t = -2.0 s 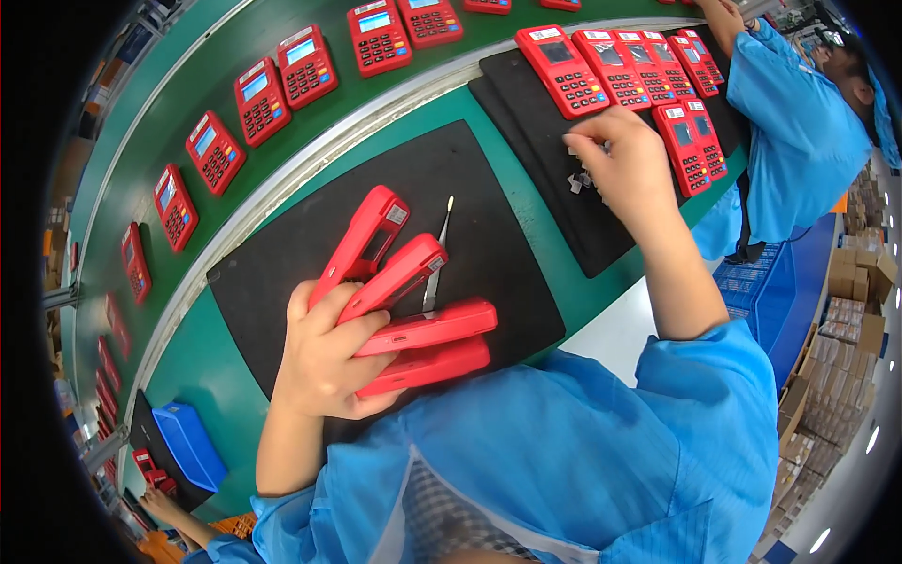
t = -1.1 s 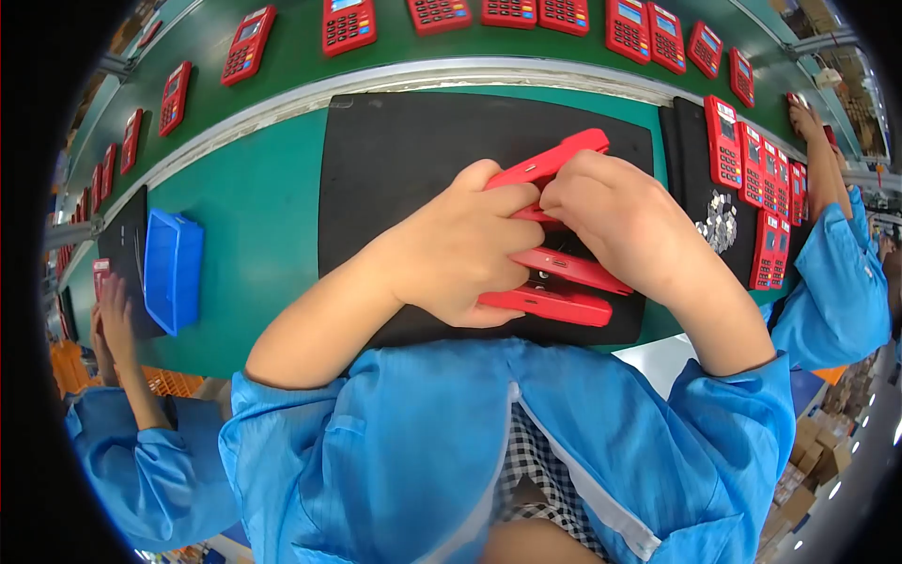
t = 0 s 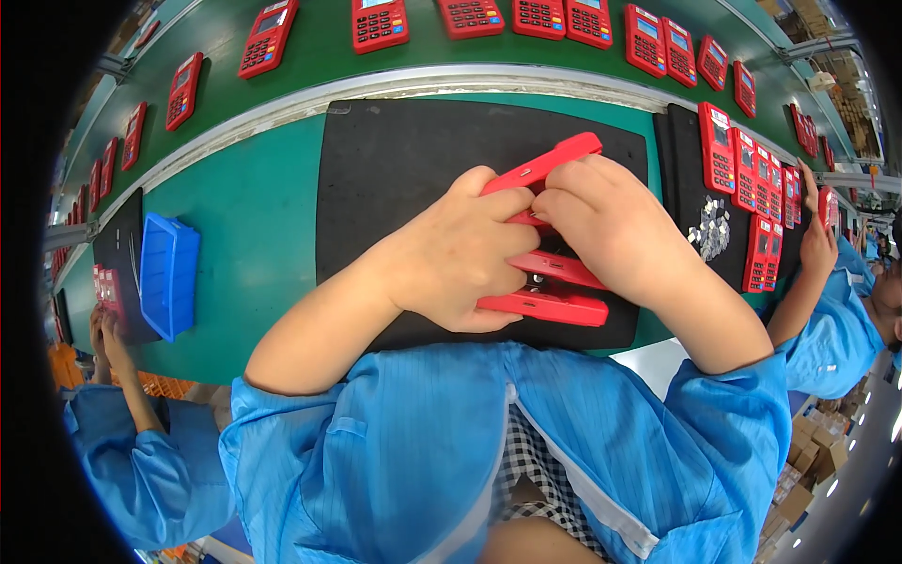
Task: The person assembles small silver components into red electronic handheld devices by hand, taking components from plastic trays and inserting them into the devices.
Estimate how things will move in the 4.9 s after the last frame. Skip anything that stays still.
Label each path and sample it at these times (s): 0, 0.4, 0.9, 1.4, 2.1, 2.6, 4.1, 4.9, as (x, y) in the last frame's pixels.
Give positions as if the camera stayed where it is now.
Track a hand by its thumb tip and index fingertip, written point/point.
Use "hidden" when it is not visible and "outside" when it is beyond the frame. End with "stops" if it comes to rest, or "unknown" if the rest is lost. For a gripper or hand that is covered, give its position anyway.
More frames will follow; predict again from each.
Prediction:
red payment terminal: (540, 166) (540, 164) (523, 161) (517, 159) (532, 162) (525, 159) (524, 153) (432, 122)
red payment terminal: (527, 217) (521, 215) (533, 208) (526, 207) (556, 206) (537, 205) (549, 200) (466, 161)
red payment terminal: (555, 268) (541, 264) (538, 262) (528, 262) (531, 256) (527, 259) (560, 252) (489, 210)
red payment terminal: (543, 307) (541, 304) (517, 301) (508, 299) (520, 300) (520, 298) (498, 286) (476, 249)
left hand: (507, 309)/(495, 287) (504, 306)/(503, 280) (478, 306)/(503, 276) (470, 307)/(490, 277) (497, 310)/(491, 283) (480, 303)/(502, 275) (486, 294)/(498, 272) (441, 266)/(437, 244)
right hand: (552, 231)/(544, 211) (550, 217)/(545, 203) (618, 230)/(620, 211) (686, 246)/(684, 236) (564, 261)/(564, 256) (608, 277)/(599, 254) (532, 334)/(529, 302) (611, 249)/(601, 224)

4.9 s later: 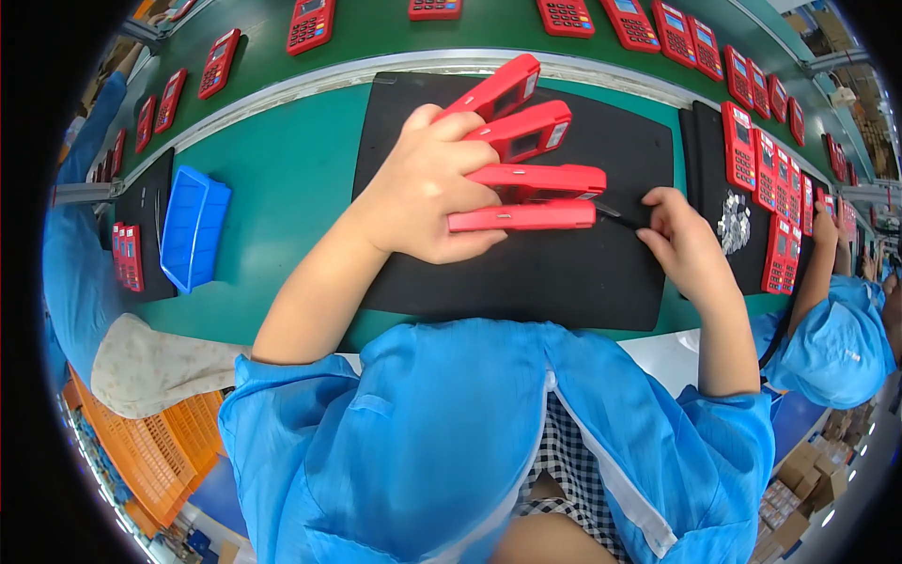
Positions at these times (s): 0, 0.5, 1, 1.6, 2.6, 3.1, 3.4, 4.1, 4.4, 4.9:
red payment terminal: (488, 94) (484, 94) (471, 94) (471, 96) (479, 93) (476, 91) (474, 93) (470, 95) (485, 105) (508, 105)
red payment terminal: (517, 133) (526, 135) (531, 133) (531, 135) (532, 137) (531, 137) (519, 145) (508, 152) (537, 153) (549, 156)
red payment terminal: (536, 179) (535, 180) (519, 174) (514, 176) (523, 175) (518, 177) (524, 180) (531, 181) (551, 185) (573, 181)
red payment terminal: (521, 216) (525, 221) (512, 222) (512, 224) (522, 223) (514, 224) (519, 225) (520, 225) (538, 226) (559, 221)
black tweezers: (620, 217) (687, 189) (600, 184) (593, 168) (609, 119) (604, 134) (591, 82) (534, 73) (543, 35) (560, 43)
left hand: (485, 231)/(485, 207) (482, 238)/(486, 207) (497, 235)/(475, 213) (482, 240)/(477, 213) (495, 239)/(476, 217) (490, 240)/(476, 218) (495, 240)/(477, 220) (485, 249)/(480, 220) (512, 247)/(494, 225) (523, 247)/(514, 220)
right hand: (644, 232)/(636, 207) (676, 199)/(666, 184) (566, 198)/(570, 176) (546, 192)/(548, 173) (565, 145)/(569, 125) (549, 161)/(549, 148) (539, 119)/(533, 99) (505, 113)/(494, 95) (502, 80)/(497, 66) (522, 94)/(512, 76)

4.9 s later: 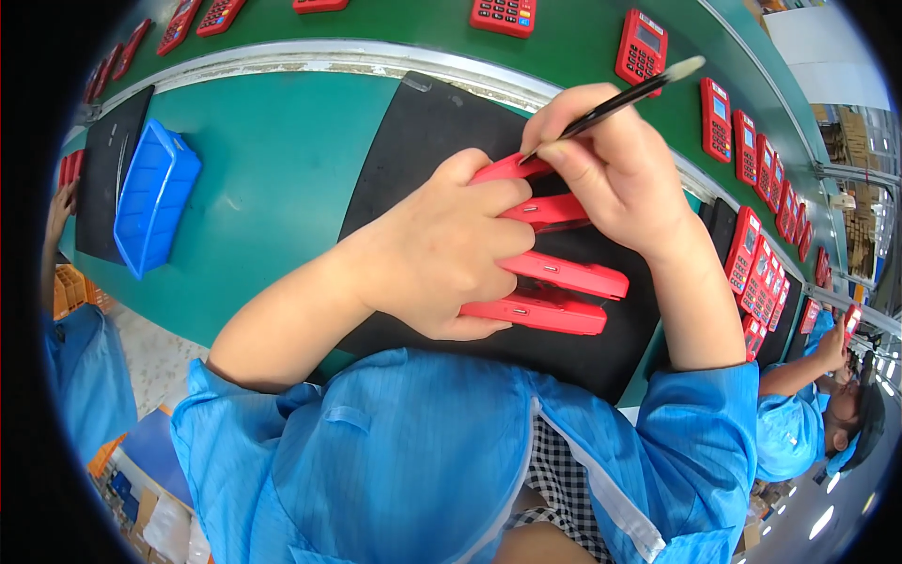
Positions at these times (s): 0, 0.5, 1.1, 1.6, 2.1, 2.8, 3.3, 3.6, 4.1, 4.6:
red payment terminal: (519, 166) (584, 176) (613, 280) (618, 256) (644, 268) (653, 265) stops
red payment terminal: (544, 213) (570, 214) (545, 286) (595, 259) stops
red payment terminal: (562, 274) (583, 269) (581, 240) (549, 213) stops
red payment terminal: (533, 313) (582, 322) (554, 250) (553, 285) (452, 176) (497, 201) stops
black tweezers: (612, 107) (709, 225) (674, 250) (672, 273) (669, 296) stops
left hand: (487, 314)/(484, 287) (505, 309)/(519, 285) (464, 187)/(484, 210) (498, 198)/(501, 221) (416, 183)/(371, 190) (454, 252)/(480, 213) (459, 268)/(519, 211) (470, 268)/(528, 206) (461, 262)/(516, 212) (450, 258)/(510, 209)
right hand: (540, 154)/(536, 129) (675, 235)/(677, 214) (635, 262)/(670, 237) (618, 228)/(642, 198) (587, 303)/(649, 245) (597, 306)/(640, 267) (542, 319)/(596, 253) (542, 321)/(590, 252) (531, 315)/(579, 254) (529, 312)/(573, 252)

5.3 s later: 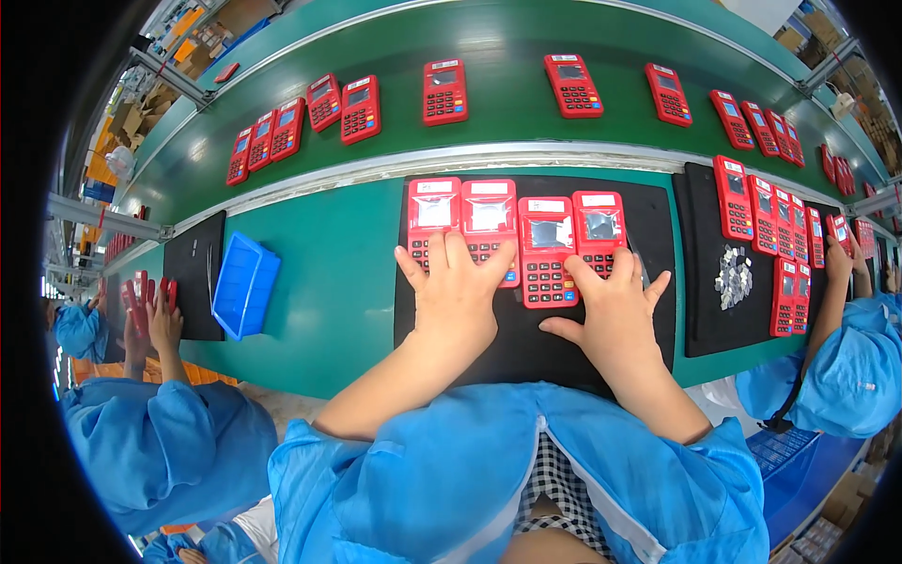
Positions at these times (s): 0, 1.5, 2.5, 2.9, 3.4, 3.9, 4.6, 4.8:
black tweezers: (641, 268) (641, 268) (641, 268) (641, 268) (641, 268) (641, 268) (621, 247) hidden
red payment terminal: (444, 92) (444, 92) (444, 92) (530, 72) (581, 36) (585, 74) (313, 271) (324, 297)
red payment terminal: (572, 86) (572, 86) (572, 86) (611, 84) (561, 44) (590, 87) (343, 234) (354, 246)
red payment terminal: (668, 94) (668, 94) (668, 94) (668, 94) (668, 94) (597, 87) (377, 273) (388, 294)
left hand: (472, 291)/(502, 244) (472, 295)/(504, 244) (479, 172)/(466, 147) (529, 76)/(514, 90) (546, 40)/(548, 53) (547, 108)/(562, 98) (308, 274)/(317, 230) (334, 291)/(331, 249)
right hand: (553, 328)/(575, 266) (555, 328)/(573, 264) (629, 221)/(643, 174) (589, 106)/(629, 91) (647, 76)/(652, 74) (553, 111)/(583, 49) (622, 259)/(633, 257) (670, 240)/(670, 243)

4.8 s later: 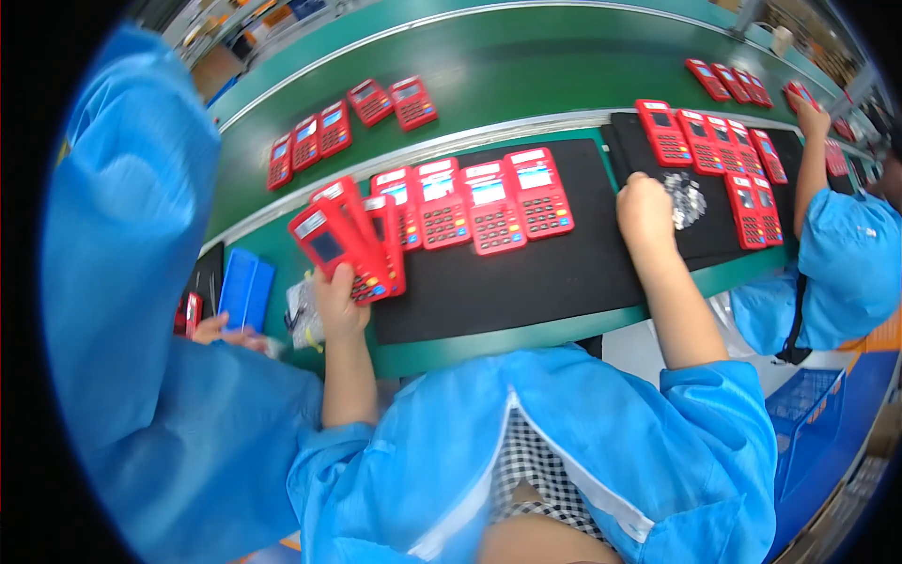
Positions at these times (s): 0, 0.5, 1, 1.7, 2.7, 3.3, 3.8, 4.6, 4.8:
red payment terminal: (538, 193) (538, 193) (636, 97) (668, 81) stops
red payment terminal: (493, 207) (493, 207) (597, 108) (642, 82) stops
red payment terminal: (441, 203) (441, 203) (548, 102) (613, 73) stops
red payment terminal: (396, 207) (396, 207) (514, 103) (580, 65) stops
black work mat: (500, 243) (520, 249) (597, 148) (535, 221) (489, 228) stops
red payment terminal: (335, 252) (370, 248) (428, 108) (364, 183) (514, 263) (507, 247) (495, 263) (502, 286) (499, 284)
red payment terminal: (358, 230) (373, 214) (459, 86) (382, 140) (508, 228) (525, 223) (513, 240) (522, 257) (521, 258)
red payment terminal: (386, 244) (413, 218) (490, 116) (408, 168) (477, 205) (511, 194) (509, 209) (503, 225) (505, 224)
red payment terminal: (413, 103) (413, 103) (413, 103) (413, 103) (524, 79) (489, 109) (499, 178) (482, 201) (494, 193)
left hand: (343, 264)/(339, 233) (370, 260)/(370, 234) (422, 117)/(432, 97) (381, 196)/(379, 172) (491, 286)/(486, 267) (490, 264)/(488, 253) (485, 285)/(486, 269) stops
right hand: (631, 193)/(632, 196) (641, 203)/(652, 196) (693, 117)/(687, 118) (651, 179)/(660, 141) (525, 101)/(528, 60) (497, 133)/(524, 77) (512, 175)/(538, 152) (491, 176)/(507, 194) (543, 176)/(548, 181)

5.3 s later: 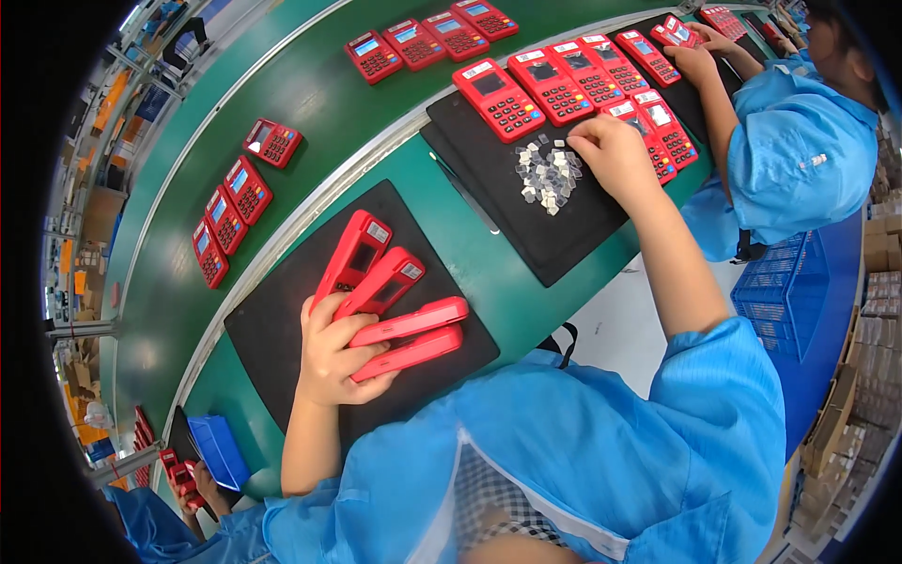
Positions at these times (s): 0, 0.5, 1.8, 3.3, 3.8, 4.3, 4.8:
red payment terminal: (381, 288) (390, 287) (386, 292) (387, 285) (388, 282) (386, 279) (393, 270)
red payment terminal: (351, 261) (321, 280) (345, 265) (353, 258) (358, 252) (346, 257) (297, 302)
left hand: (390, 369)/(379, 351) (400, 364)/(386, 346) (393, 373)/(384, 352) (395, 369)/(384, 348) (396, 364)/(385, 345) (397, 358)/(385, 341) (410, 352)/(391, 341)
right hand: (577, 140)/(580, 136) (449, 181)/(450, 176) (553, 145)/(551, 135) (559, 150)/(557, 141) (591, 153)/(590, 149) (516, 192)/(510, 185) (418, 304)/(413, 300)

